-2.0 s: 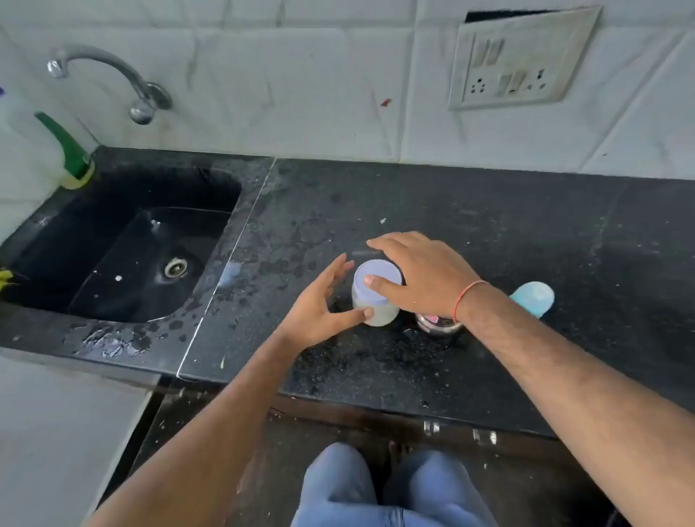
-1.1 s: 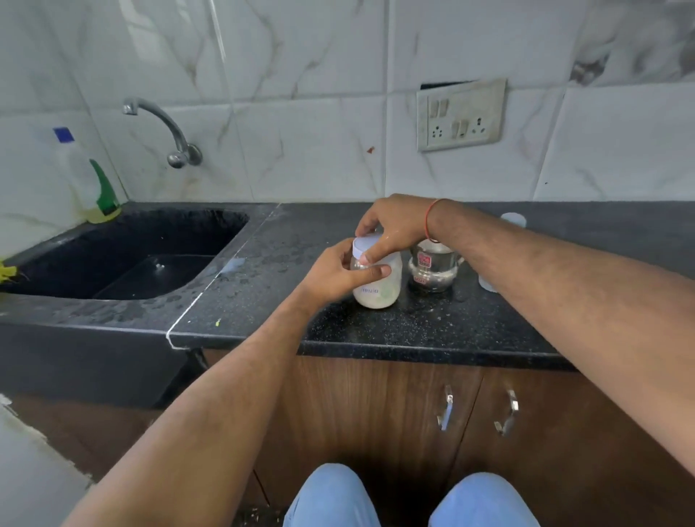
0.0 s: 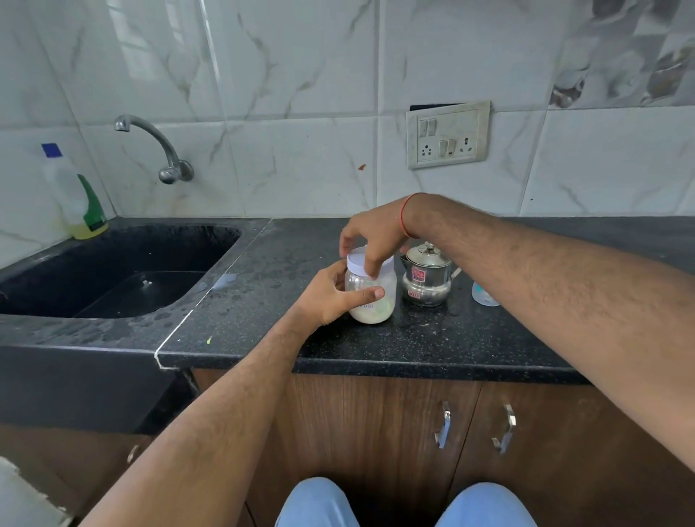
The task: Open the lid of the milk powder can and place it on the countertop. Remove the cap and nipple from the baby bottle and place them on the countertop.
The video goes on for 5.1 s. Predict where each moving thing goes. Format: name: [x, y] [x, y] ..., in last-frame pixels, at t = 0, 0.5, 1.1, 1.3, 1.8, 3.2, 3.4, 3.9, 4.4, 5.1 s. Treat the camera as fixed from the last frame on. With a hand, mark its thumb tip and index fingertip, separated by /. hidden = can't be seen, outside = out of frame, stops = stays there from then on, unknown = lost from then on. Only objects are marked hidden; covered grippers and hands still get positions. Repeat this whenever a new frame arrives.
clear milk powder jar: [371, 298] [371, 297] [371, 297] [371, 296] [372, 297] [361, 281] [358, 279] [353, 272] stops
pale lavender jar lid: [364, 261] [365, 259] [367, 259] [366, 258] [366, 259] [515, 304] [538, 313] stops
printed baby bottle: [484, 294] [484, 294] [484, 294] [484, 294] [484, 294] [484, 294] [484, 294] [484, 294] [494, 285] [400, 311]
clear bottle cap: [501, 240] [501, 240] [501, 240] [501, 240] [501, 240] [501, 240] [501, 240] [501, 240] [503, 240] [402, 266]
bottle nipple with teal ring: [498, 254] [498, 254] [498, 254] [498, 254] [498, 254] [498, 254] [498, 254] [498, 254] [498, 257] [402, 285]
light green measuring scoop: hidden hidden hidden hidden hidden [367, 285] [364, 283] [356, 274] stops
left hand: [375, 294]/[366, 274] [377, 296]/[368, 273] [380, 298]/[368, 275] [381, 300]/[368, 276] [379, 301]/[367, 277] [371, 323]/[356, 278] [368, 319]/[355, 274] [359, 286]/[326, 237] [396, 301]/[400, 291] [412, 323]/[407, 301]
right hand: [365, 279]/[349, 254] [362, 281]/[357, 251] [369, 280]/[348, 248] [372, 277]/[350, 252] [365, 279]/[350, 249] [514, 322]/[523, 287] [534, 331]/[552, 305] [531, 300]/[546, 263] [486, 254]/[497, 244] [387, 281]/[396, 266]

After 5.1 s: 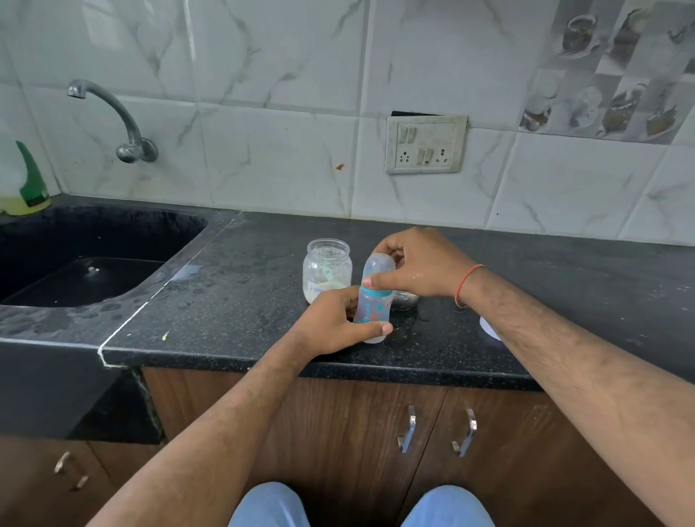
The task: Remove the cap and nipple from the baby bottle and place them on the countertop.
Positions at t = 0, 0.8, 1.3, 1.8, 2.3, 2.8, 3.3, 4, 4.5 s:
clear bottle cap: [379, 268] [471, 271] [468, 292] [479, 295] [471, 298] stops
right hand: [364, 282]/[373, 268] [471, 283]/[474, 265] [476, 308]/[458, 287] [485, 303]/[459, 279] [487, 307]/[460, 290] [487, 306]/[459, 283] [487, 290]/[458, 268] [358, 295]/[381, 278] [370, 298]/[363, 273]

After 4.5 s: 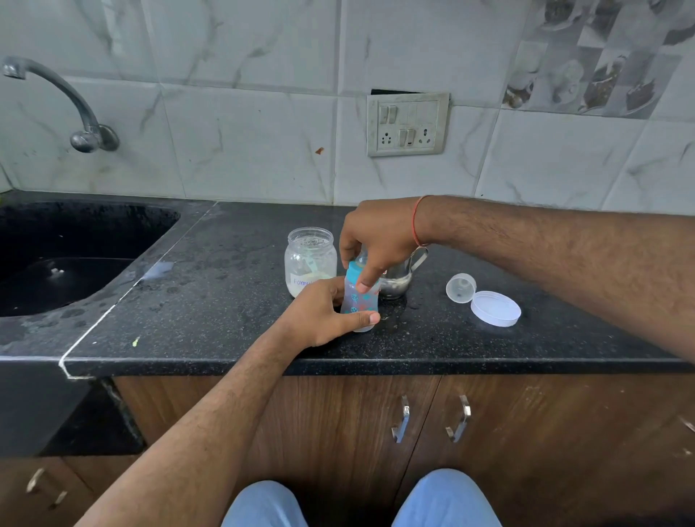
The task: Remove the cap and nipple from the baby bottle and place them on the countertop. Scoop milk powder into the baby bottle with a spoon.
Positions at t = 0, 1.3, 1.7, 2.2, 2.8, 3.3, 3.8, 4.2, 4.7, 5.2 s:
clear milk powder jar: [311, 262] [311, 262] [311, 262] [311, 262] [311, 262] [311, 262] [311, 262] [311, 262] [311, 265] [327, 261]
printed baby bottle: [361, 303] [363, 299] [363, 296] [363, 297] [362, 296] [363, 297] [365, 295] [369, 296] [407, 298] [415, 304]
bottle nipple with teal ring: [357, 269] [375, 256] [443, 254] [477, 289] [461, 290] [456, 293] [459, 282] stops
light green measuring scoop: [314, 264] [314, 264] [314, 264] [314, 264] [314, 264] [314, 264] [314, 264] [314, 264] [313, 264] [334, 261]
left hand: [371, 317]/[362, 298] [375, 320]/[369, 295] [375, 319]/[368, 293] [376, 318]/[368, 290] [376, 318]/[368, 289] [376, 319]/[368, 291] [374, 321]/[371, 292] [337, 285]/[359, 274] [334, 276]/[275, 232] [343, 294]/[322, 227]
right hand: [357, 289]/[349, 262] [377, 276]/[357, 252] [441, 269]/[440, 253] [462, 302]/[479, 285] [444, 302]/[458, 277] [442, 306]/[456, 272] [382, 313]/[389, 287] [355, 314]/[368, 277] [396, 316]/[409, 282] [373, 260]/[368, 253]

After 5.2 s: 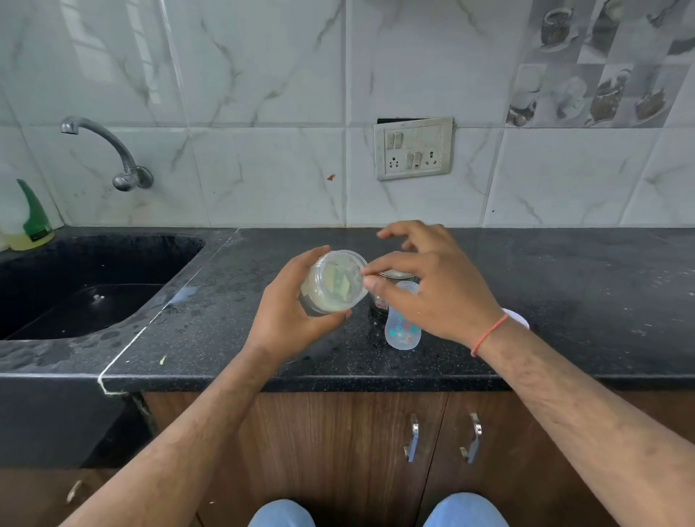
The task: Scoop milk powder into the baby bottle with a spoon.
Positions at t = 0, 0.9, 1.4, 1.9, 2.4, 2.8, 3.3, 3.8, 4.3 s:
clear milk powder jar: [331, 283] [340, 285] [337, 297] [335, 299] [331, 294] [328, 294] [329, 295] [331, 297] [333, 298]
light green measuring scoop: [338, 283] [351, 304] [346, 292] [340, 307] [340, 281] [356, 268] [359, 271] [361, 272] [350, 278]
left hand: [347, 313]/[327, 251] [355, 313]/[337, 249] [347, 326]/[330, 266] [348, 327]/[331, 268] [349, 322]/[323, 261] [347, 319]/[321, 263] [348, 321]/[326, 264] [348, 322]/[324, 265] [352, 329]/[329, 267]
right hand: [370, 280]/[366, 274] [360, 313]/[360, 308] [360, 283]/[373, 286] [349, 300]/[358, 304] [359, 266]/[360, 278] [380, 250]/[377, 261] [384, 251]/[385, 258] [383, 251]/[383, 258] [367, 258]/[371, 267]

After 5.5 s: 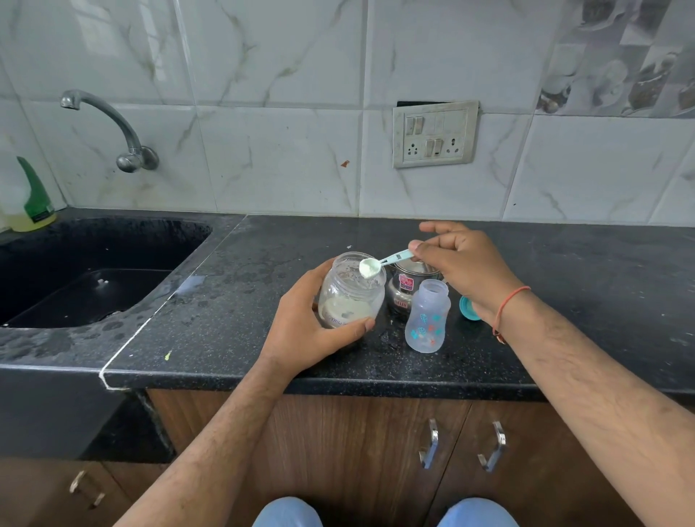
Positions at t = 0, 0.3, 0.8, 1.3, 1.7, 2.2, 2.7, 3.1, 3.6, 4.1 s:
clear milk powder jar: [351, 292] [352, 294] [332, 290] [338, 291] stops
printed baby bottle: [427, 317] [427, 317] [427, 317] [427, 317] [419, 311] [409, 317] stops
light green measuring scoop: [386, 261] [389, 261] [438, 249] [468, 262] [462, 262] [445, 270] [440, 277] [434, 285] stops
left hand: [368, 320]/[342, 259] [367, 321]/[344, 262] [353, 303]/[309, 254] [423, 323]/[395, 278] [433, 322]/[415, 288] [423, 329]/[405, 290] stops
right hand: [409, 242]/[410, 250] [416, 243]/[413, 252] [471, 235]/[466, 242] [504, 247]/[497, 255] [499, 247]/[492, 257] [480, 255]/[474, 263] [468, 257]/[466, 265] [450, 269]/[457, 277] [444, 275]/[453, 279] [450, 273]/[455, 274]

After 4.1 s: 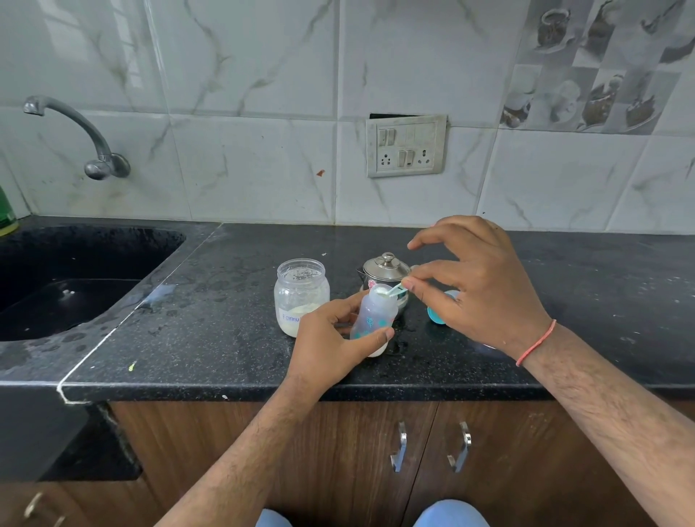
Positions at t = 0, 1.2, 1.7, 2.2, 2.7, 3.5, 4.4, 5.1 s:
printed baby bottle: [375, 319] [379, 324] [402, 316] [396, 323] [396, 323] [396, 323] [396, 323] [404, 317]
light green measuring scoop: [393, 290] [407, 280] [429, 265] [404, 255] [334, 260] [317, 296] [362, 251] [442, 263]
left hand: [389, 331]/[371, 291] [393, 337]/[378, 298] [415, 334]/[397, 307] [336, 297]/[315, 299] [328, 325]/[300, 275] [327, 326]/[299, 262] [320, 316]/[284, 271] [411, 324]/[381, 285]
right hand: [410, 278]/[415, 279] [433, 261]/[436, 272] [465, 250]/[460, 258] [439, 238]/[434, 249] [355, 241]/[358, 247] [319, 285]/[325, 293] [390, 238]/[388, 241] [477, 249]/[472, 252]

